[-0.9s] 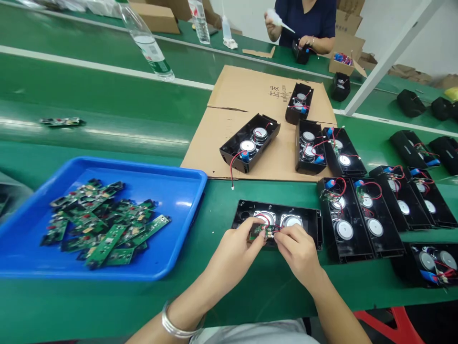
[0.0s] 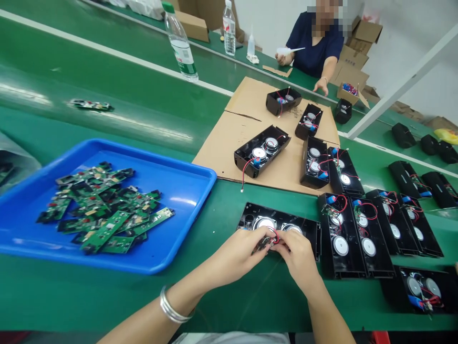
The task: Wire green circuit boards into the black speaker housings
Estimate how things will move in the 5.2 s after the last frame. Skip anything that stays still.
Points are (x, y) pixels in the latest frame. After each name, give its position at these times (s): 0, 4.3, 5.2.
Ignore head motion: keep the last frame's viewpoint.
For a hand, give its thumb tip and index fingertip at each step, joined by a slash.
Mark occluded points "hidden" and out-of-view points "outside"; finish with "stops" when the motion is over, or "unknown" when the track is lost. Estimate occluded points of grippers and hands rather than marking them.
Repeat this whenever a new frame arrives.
right hand: (274, 242)/(269, 239) (260, 251)/(255, 244) (241, 261)/(232, 277)

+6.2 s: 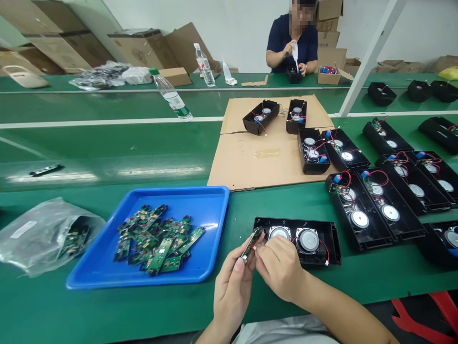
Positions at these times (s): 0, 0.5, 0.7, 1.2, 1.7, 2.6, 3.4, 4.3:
green circuit board: (251, 245) (254, 244) (250, 258) (265, 261) (275, 245) (276, 251) (276, 244) (284, 243)
left hand: (242, 258)/(249, 241) (245, 257)/(251, 243) (249, 261)/(249, 245) (271, 268)/(267, 250) (278, 250)/(278, 240) (280, 249)/(287, 245) (282, 248)/(281, 238) (288, 248)/(288, 239)
right hand: (259, 252)/(257, 267) (261, 251)/(259, 262) (264, 252)/(261, 259) (292, 243)/(288, 250) (291, 240)/(290, 249) (289, 243)/(288, 254) (321, 256)/(313, 252) (304, 240)/(302, 247)

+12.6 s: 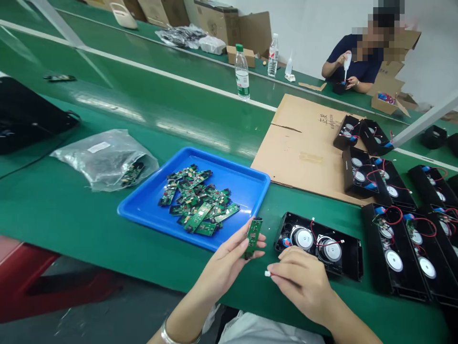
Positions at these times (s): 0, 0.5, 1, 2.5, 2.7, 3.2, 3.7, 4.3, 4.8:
green circuit board: (253, 238) (269, 251) (266, 261) (305, 275) (309, 256) (308, 246) (307, 251) (305, 253) (302, 253)
left hand: (251, 239)/(256, 222) (270, 255)/(273, 252) (271, 263)/(272, 253) (306, 280)/(304, 269) (313, 260)/(308, 251) (315, 249)/(307, 240) (312, 253)/(310, 250) (308, 254)/(316, 255) (304, 257)/(306, 249)
right hand: (275, 276)/(265, 278) (294, 254)/(291, 261) (284, 255)/(276, 261) (344, 242)/(341, 242) (338, 240)/(332, 243) (321, 245)/(313, 251) (319, 247)/(316, 256) (319, 249)/(309, 244) (315, 235)/(305, 235)

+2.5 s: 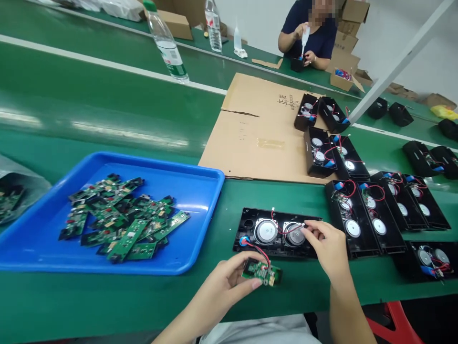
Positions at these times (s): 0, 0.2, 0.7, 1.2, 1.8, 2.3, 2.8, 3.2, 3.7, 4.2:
green circuit board: (262, 273) (266, 251) (267, 239) (267, 244) (264, 248) (260, 249) (272, 240) (273, 242) (273, 243) (273, 249)
left hand: (261, 279)/(262, 266) (269, 255)/(267, 245) (273, 241)/(267, 234) (272, 246)/(271, 243) (266, 248)/(275, 247) (262, 254)/(265, 244) (274, 247)/(269, 240) (276, 247)/(272, 242) (277, 248)/(277, 246) (277, 253)/(278, 253)
right hand: (305, 225)/(303, 225) (299, 225)/(293, 229) (282, 234)/(275, 242) (281, 236)/(279, 247) (278, 240)/(271, 236) (276, 225)/(267, 227) (292, 240)/(285, 245) (289, 241)/(282, 247) (288, 242)/(280, 249) (282, 243)/(274, 236)

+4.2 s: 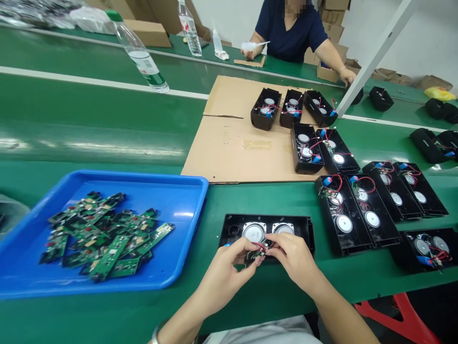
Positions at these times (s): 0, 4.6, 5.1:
black speaker housing: (266, 108) hidden (278, 247)
left hand: (259, 258)/(260, 258) (113, 196)/(108, 199) (83, 194)/(98, 182)

